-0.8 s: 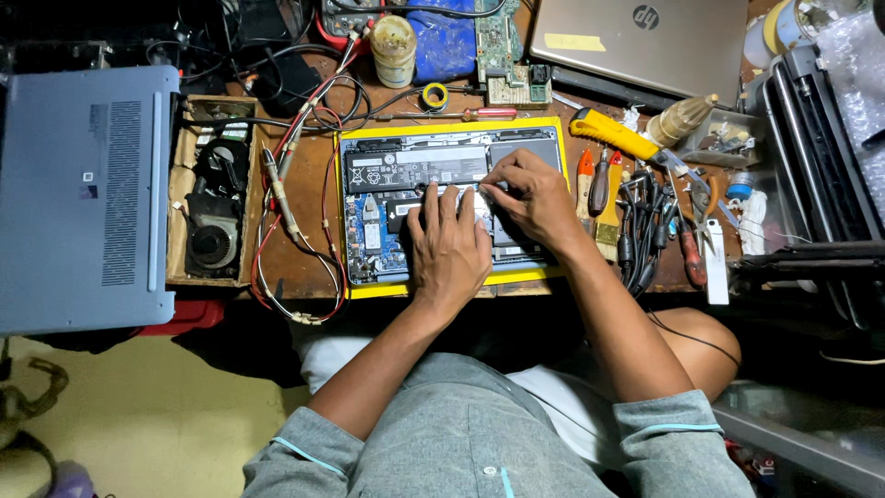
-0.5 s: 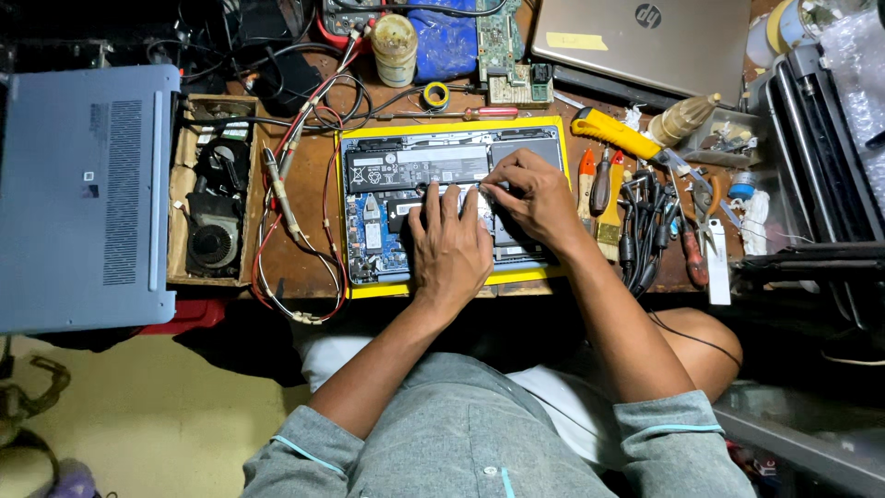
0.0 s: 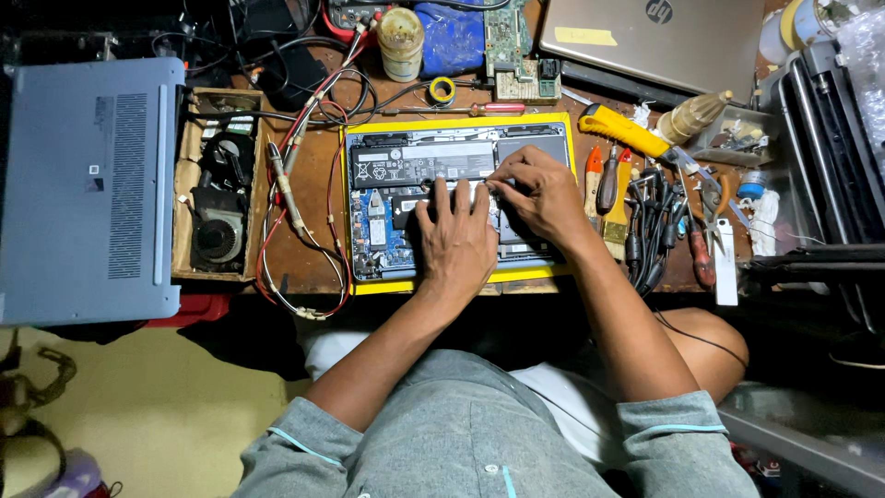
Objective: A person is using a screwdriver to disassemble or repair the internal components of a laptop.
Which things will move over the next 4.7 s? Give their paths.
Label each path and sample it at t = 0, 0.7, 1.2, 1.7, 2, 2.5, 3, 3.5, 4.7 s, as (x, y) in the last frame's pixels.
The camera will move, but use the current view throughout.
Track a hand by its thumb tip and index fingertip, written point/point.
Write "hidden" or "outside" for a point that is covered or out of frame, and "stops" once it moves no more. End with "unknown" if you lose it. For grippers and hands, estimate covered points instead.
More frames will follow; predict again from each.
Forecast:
left hand: (481, 223)/(483, 192) (484, 223)/(485, 190) (506, 222)/(507, 193) (510, 228)/(503, 190) (507, 239)/(495, 201) (487, 252)/(478, 198) (453, 217)/(431, 184) (429, 184)/(433, 184) (432, 197)/(394, 157)
right hand: (494, 182)/(489, 180) (600, 181)/(584, 176) (557, 249)/(560, 209) (530, 227)/(553, 196) (514, 232)/(547, 189) (490, 234)/(518, 191) (481, 236)/(505, 190) (482, 237)/(506, 189) (485, 221)/(517, 175)

